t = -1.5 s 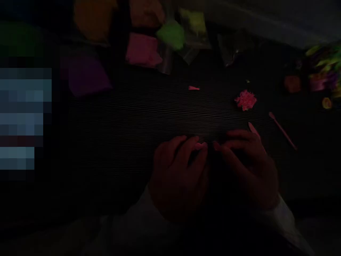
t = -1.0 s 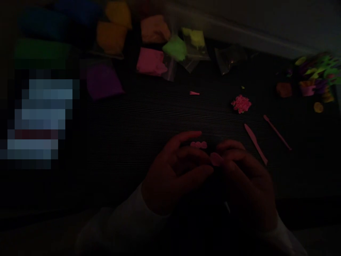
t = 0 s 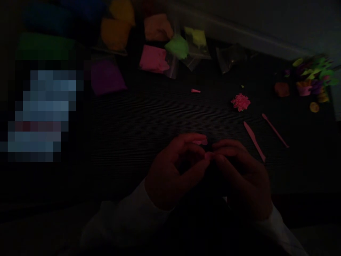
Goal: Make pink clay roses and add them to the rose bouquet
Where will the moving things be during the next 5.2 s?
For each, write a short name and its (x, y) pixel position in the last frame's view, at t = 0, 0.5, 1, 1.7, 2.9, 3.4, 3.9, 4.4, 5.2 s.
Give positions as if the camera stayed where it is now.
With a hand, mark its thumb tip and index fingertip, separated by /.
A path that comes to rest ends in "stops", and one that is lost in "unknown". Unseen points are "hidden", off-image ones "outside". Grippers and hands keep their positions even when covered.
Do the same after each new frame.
small pink clay disc: (210, 154) (210, 157) (216, 143) (209, 143) stops
left hand: (208, 163)/(204, 139) (208, 162)/(204, 140) (194, 156)/(203, 142) (197, 160)/(204, 144) (202, 158)/(203, 143) stops
right hand: (218, 160)/(213, 157) (221, 160)/(215, 154) (222, 148)/(222, 143) (214, 147)/(215, 143) (215, 148)/(216, 145) (214, 148)/(215, 143) (213, 146)/(215, 143) (213, 147)/(216, 144) (215, 151)/(214, 139)

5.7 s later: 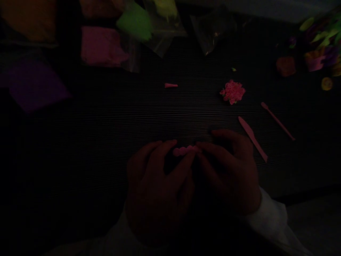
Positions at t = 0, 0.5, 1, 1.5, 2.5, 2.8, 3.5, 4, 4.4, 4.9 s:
left hand: (185, 172)/(192, 153) (187, 173)/(195, 153) (188, 173)/(194, 156) (187, 172)/(194, 151) (189, 174)/(197, 156) (190, 173)/(197, 154) (192, 172)/(200, 150) (192, 168)/(198, 149) (192, 172)/(200, 152) (191, 171)/(197, 149)
right hand: (203, 157)/(200, 144) (211, 161)/(208, 153) (206, 163)/(203, 155) (204, 163)/(199, 155) (209, 161)/(206, 154) (208, 160)/(204, 153) (213, 158)/(207, 150) (218, 155)/(211, 148) (215, 161)/(207, 152) (209, 164)/(202, 153)

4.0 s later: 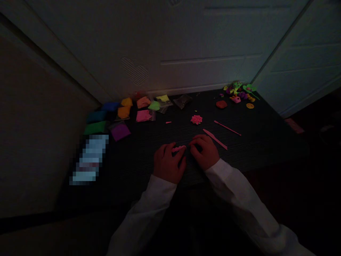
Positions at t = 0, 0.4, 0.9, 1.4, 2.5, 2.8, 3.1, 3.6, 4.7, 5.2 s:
left hand: (183, 157)/(184, 147) (182, 158)/(185, 147) (182, 158)/(183, 146) (182, 158)/(182, 145) (176, 159)/(176, 148) (170, 161)/(172, 151) (182, 161)/(184, 148) (183, 161)/(184, 147) (173, 164)/(173, 151) (176, 167)/(174, 151)
right hand: (193, 146)/(190, 144) (193, 150)/(189, 147) stops

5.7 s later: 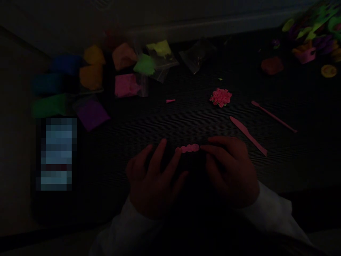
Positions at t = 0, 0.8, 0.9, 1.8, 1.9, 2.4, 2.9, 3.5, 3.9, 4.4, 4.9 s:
left hand: (181, 173)/(180, 152) (186, 178)/(181, 152) (186, 178)/(182, 151) (187, 177)/(185, 151) (188, 178)/(185, 151) (192, 179)/(189, 150) (193, 178)/(191, 150) (177, 175)/(174, 157) (178, 171)/(178, 157) (179, 171)/(175, 153) (178, 171)/(178, 153)

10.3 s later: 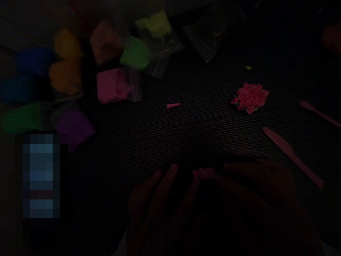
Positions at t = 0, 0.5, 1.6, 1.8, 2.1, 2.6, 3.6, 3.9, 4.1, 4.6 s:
pink clay petal strip: (204, 173) (205, 174) (207, 172) (208, 172) (207, 172) (209, 172) (210, 172) (211, 173) stops
left hand: (192, 209)/(194, 184) (193, 213)/(196, 188) (199, 210)/(199, 183) (203, 209)/(200, 183) (204, 209)/(203, 182) (201, 213)/(199, 188) (208, 208)/(205, 183) (211, 208)/(208, 182) (212, 208)/(211, 181) (218, 211)/(215, 184)
right hand: (231, 197)/(220, 180) (231, 196)/(219, 178) (230, 194)/(219, 177) (229, 196)/(219, 178) (230, 195)/(219, 179) (230, 195)/(219, 179) (232, 197)/(220, 179) (238, 196)/(228, 179) (236, 195)/(226, 179) (242, 199)/(230, 182)

